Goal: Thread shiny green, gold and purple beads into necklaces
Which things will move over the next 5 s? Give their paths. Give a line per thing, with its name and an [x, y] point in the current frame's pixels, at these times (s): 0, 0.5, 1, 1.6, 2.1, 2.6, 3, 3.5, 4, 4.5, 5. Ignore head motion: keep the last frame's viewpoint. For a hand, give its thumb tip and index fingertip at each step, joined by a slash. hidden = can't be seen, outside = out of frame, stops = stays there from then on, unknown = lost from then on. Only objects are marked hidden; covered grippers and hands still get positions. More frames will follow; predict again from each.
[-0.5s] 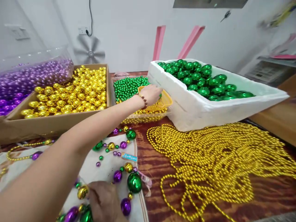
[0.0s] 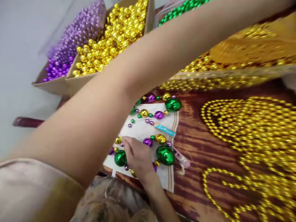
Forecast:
large green bead: [158, 52] [73, 85] [82, 121] [75, 111] [70, 112] [75, 125] [112, 130] [122, 134] [108, 133] [108, 133] [101, 124]
long beading needle: hidden [122, 125] [109, 124] [103, 129] [103, 129] [105, 131] [114, 137] [123, 121] [107, 123] [105, 123] [102, 106]
right hand: [126, 141]/[119, 140] [127, 138]/[124, 135] [110, 140]/[112, 137] [107, 144]/[105, 143] [106, 144]/[105, 143] [106, 135]/[105, 135] [115, 140]/[114, 142] [124, 144]/[123, 146] [113, 144]/[112, 145] [112, 143]/[110, 145] [108, 131]/[118, 119]

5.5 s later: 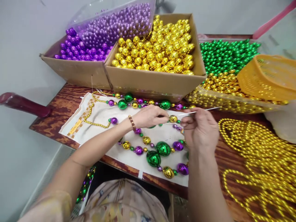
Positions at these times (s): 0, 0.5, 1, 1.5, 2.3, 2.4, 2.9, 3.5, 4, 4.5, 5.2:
large green bead: [152, 126] [142, 124] [135, 123] [151, 125] stops
medium gold bead: hidden hidden hidden hidden [147, 93] [144, 96] [140, 106] [138, 102] [137, 101] [142, 107] [165, 128]
long beading needle: [201, 110] [217, 100] [185, 110] [160, 122] [168, 114] [163, 114] [151, 119] [145, 123] [144, 122] [147, 123] [166, 115]
left hand: [167, 120]/[164, 126] [154, 114]/[153, 116] [135, 114]/[136, 117] [163, 67]/[162, 68] [146, 90]/[147, 89] [143, 93]/[146, 89] [140, 104]/[141, 101] [136, 98]/[138, 100] [136, 99]/[136, 99] [143, 107]/[142, 103] [165, 118]/[166, 115]
right hand: [190, 111]/[189, 112] [202, 109]/[200, 111] [174, 122]/[171, 119] [157, 132]/[153, 132] [159, 135]/[157, 132] [157, 136]/[155, 133] [153, 136]/[150, 134] [150, 138]/[146, 137] [150, 138]/[146, 137] [149, 133]/[146, 132] [165, 135]/[161, 138]

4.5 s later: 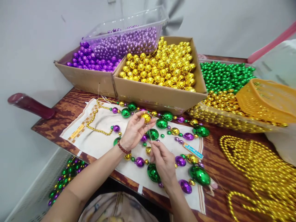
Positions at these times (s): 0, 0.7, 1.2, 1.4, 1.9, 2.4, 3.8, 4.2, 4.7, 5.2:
medium gold bead: [146, 118] [165, 140] [169, 154] [167, 160] [167, 162] [168, 158] [154, 136] [154, 132] hidden hidden
long beading needle: [150, 134] [169, 127] [175, 138] [171, 145] [166, 147] [172, 143] [149, 114] [171, 116] [210, 126] [262, 139]
left hand: [147, 118]/[146, 113] [168, 130]/[169, 127] [218, 120]/[216, 122] [224, 103]/[220, 105] [211, 96]/[210, 98] [244, 106]/[247, 108] [154, 122]/[158, 123] [168, 123]/[167, 126] [177, 130]/[175, 136] [200, 142]/[195, 146]
right hand: [152, 144]/[148, 143] [167, 147]/[163, 150] [175, 163]/[170, 167] [175, 166]/[171, 169] [177, 168]/[172, 172] [178, 167]/[172, 169] [155, 143]/[157, 130] [169, 129]/[167, 123] [186, 124]/[185, 123] [222, 137]/[215, 137]

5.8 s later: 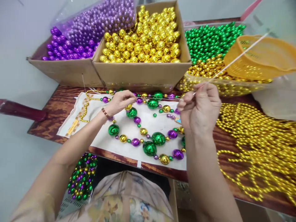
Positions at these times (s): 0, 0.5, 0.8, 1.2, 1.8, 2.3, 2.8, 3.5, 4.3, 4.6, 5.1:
medium gold bead: [129, 106] [111, 110] [110, 111] stops
long beading needle: [235, 60] [139, 77] [152, 76] [156, 82] hidden hidden [142, 72] hidden hidden hidden hidden
left hand: [136, 99]/[135, 102] [109, 105]/[110, 105] [104, 107]/[106, 108] [103, 108]/[103, 110] [107, 79]/[98, 78] [105, 75]/[98, 77] [107, 75]/[98, 75] [108, 77]/[96, 76] [123, 128]/[124, 123] [149, 117]/[149, 113] [127, 95]/[125, 95]
right hand: [202, 81]/[196, 89] [131, 87]/[131, 92] [138, 90]/[140, 94] [157, 93]/[156, 95] [141, 85]/[138, 88] [142, 82]/[140, 86] [143, 80]/[140, 83] [187, 94]/[184, 98] [199, 92]/[195, 96] [196, 103]/[191, 106] [187, 108]/[182, 110]

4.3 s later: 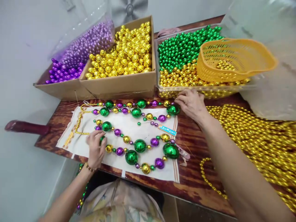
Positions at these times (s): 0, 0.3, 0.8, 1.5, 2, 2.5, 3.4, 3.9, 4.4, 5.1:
left hand: [106, 138]/[108, 134] [133, 126]/[134, 122] [113, 107]/[112, 107] [91, 137]/[86, 130] [85, 148]/[87, 142] [86, 148]/[88, 144] [86, 148]/[89, 144] [87, 147]/[91, 143] [89, 147]/[92, 143] [81, 149]/[82, 143]
right hand: [176, 99]/[176, 103] [172, 110]/[170, 113] [168, 115]/[165, 117] [180, 130]/[176, 131] [161, 127]/[160, 128] [141, 130]/[144, 131] [124, 120]/[124, 122] [113, 118]/[112, 119] [89, 114]/[90, 117] [73, 114]/[73, 115]

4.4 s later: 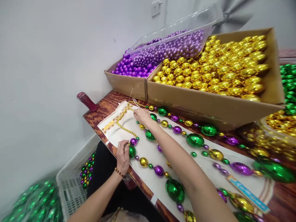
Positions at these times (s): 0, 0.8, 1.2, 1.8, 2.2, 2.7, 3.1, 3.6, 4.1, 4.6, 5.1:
green, gold and purple bead necklace: [173, 185] [173, 185] [162, 168] [173, 180] [176, 182] [163, 178] [164, 178] [168, 177] [166, 180] [173, 180] [177, 182]
left hand: [127, 144]/[129, 142] [120, 143]/[122, 137] [102, 117]/[114, 115] [111, 121]/[113, 124] [110, 134]/[113, 137] [111, 127]/[115, 127] [107, 134]/[111, 135] [120, 124]/[123, 124] [127, 123]/[127, 121] [125, 125]/[125, 125] [126, 127]/[125, 126]
right hand: [136, 113]/[134, 115] [126, 107]/[126, 108] [107, 128]/[107, 131] [141, 120]/[144, 119] [141, 119]/[142, 119] [126, 118]/[124, 120] [116, 125]/[116, 126] [123, 115]/[122, 117] [123, 116]/[122, 118] [236, 164]/[234, 165] outside

